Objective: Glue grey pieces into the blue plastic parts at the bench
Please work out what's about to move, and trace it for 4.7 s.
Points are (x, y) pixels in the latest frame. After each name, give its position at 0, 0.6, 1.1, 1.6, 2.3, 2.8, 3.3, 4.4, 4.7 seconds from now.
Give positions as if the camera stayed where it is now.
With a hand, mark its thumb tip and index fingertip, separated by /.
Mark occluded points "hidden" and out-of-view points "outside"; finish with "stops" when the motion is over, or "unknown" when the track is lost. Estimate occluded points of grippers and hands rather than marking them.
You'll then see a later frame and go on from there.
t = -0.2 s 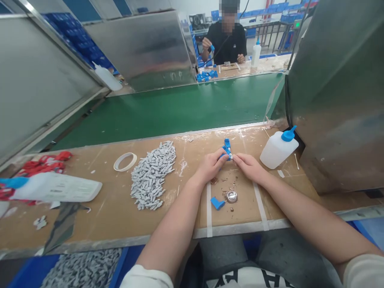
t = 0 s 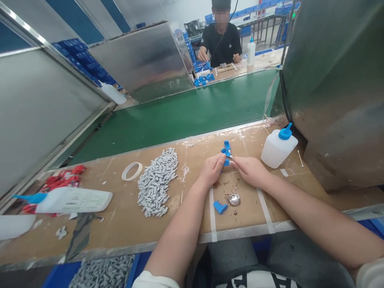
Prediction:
blue plastic part: hidden hidden hidden hidden hidden hidden (224, 152) (232, 160) (230, 161)
small grey piece: hidden hidden hidden hidden hidden hidden (233, 198) (238, 159) (238, 161)
left hand: (225, 156)/(222, 167) (227, 157)/(224, 170) (212, 149)/(208, 147) (218, 147)/(217, 154) (230, 154)/(227, 147) (225, 148)/(222, 150) (228, 153)/(229, 149) (234, 164)/(236, 160) (232, 161)/(233, 162)
right hand: (232, 163)/(237, 169) (233, 165)/(236, 172) (234, 162)/(241, 168) (175, 180)/(180, 177) (172, 177)/(174, 177) (197, 173)/(203, 171) (235, 199)/(235, 198) (239, 160)/(242, 159) (239, 163)/(243, 164)

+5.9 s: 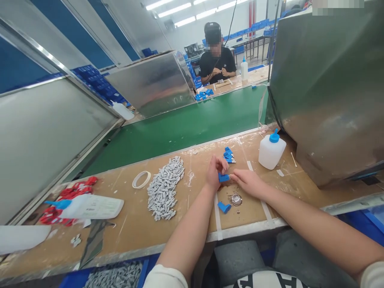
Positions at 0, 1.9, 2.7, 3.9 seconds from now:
blue plastic part: (224, 208) hidden hidden (223, 164)
small grey piece: hidden (183, 160) (230, 171) (235, 161)
left hand: (210, 153)/(223, 168) (208, 150)/(213, 154) (219, 159)/(226, 161) (227, 166)/(230, 168)
right hand: (230, 176)/(236, 182) (183, 162)/(189, 162) (230, 174)/(238, 176) (236, 162)/(243, 168)

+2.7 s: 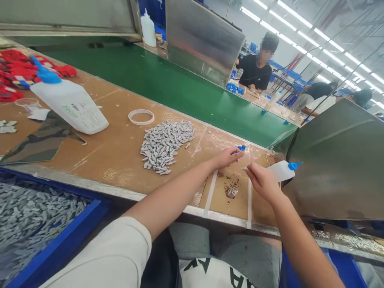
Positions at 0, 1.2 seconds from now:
left hand: (246, 154)/(241, 159) (243, 164)/(239, 167)

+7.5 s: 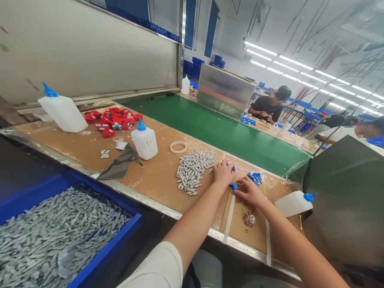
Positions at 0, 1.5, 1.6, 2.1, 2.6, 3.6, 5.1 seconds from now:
blue plastic part: (233, 186) hidden (255, 187) (254, 191) (253, 193) (255, 197) hidden
small grey piece: hidden (244, 179) (262, 194) (254, 216) (268, 198) (259, 199) hidden
right hand: (235, 190)/(236, 184) (243, 183)/(242, 180) (261, 196)/(261, 192) (258, 217)/(252, 216) (269, 200)/(265, 200) (259, 199)/(258, 206) (220, 165)/(222, 166)

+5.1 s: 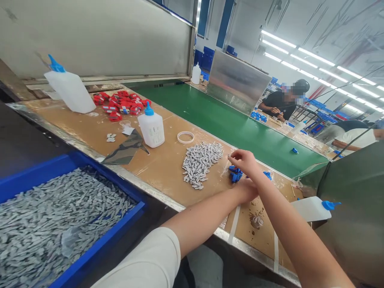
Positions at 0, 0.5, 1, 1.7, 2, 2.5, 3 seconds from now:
blue plastic part: hidden (248, 198) (250, 199) (257, 191) (257, 193) (251, 194) (252, 195)
small grey piece: (229, 157) (278, 219) (263, 220) (266, 196) (261, 196) (256, 197) (253, 198)
right hand: (230, 160)/(231, 161) (281, 219)/(280, 214) (266, 223)/(263, 220) (268, 198)/(267, 195) (262, 197)/(261, 197) (258, 197)/(261, 206) (253, 198)/(256, 206)

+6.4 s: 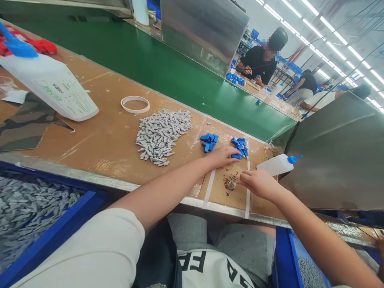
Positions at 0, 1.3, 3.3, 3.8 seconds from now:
blue plastic part: (236, 156) (235, 164) hidden hidden
small grey piece: (236, 182) (239, 165) hidden hidden
left hand: (239, 161)/(240, 157) (240, 141)/(242, 152) unknown
right hand: (237, 181)/(245, 185) (238, 164)/(238, 173) (199, 118)/(195, 114) (250, 162)/(250, 161)

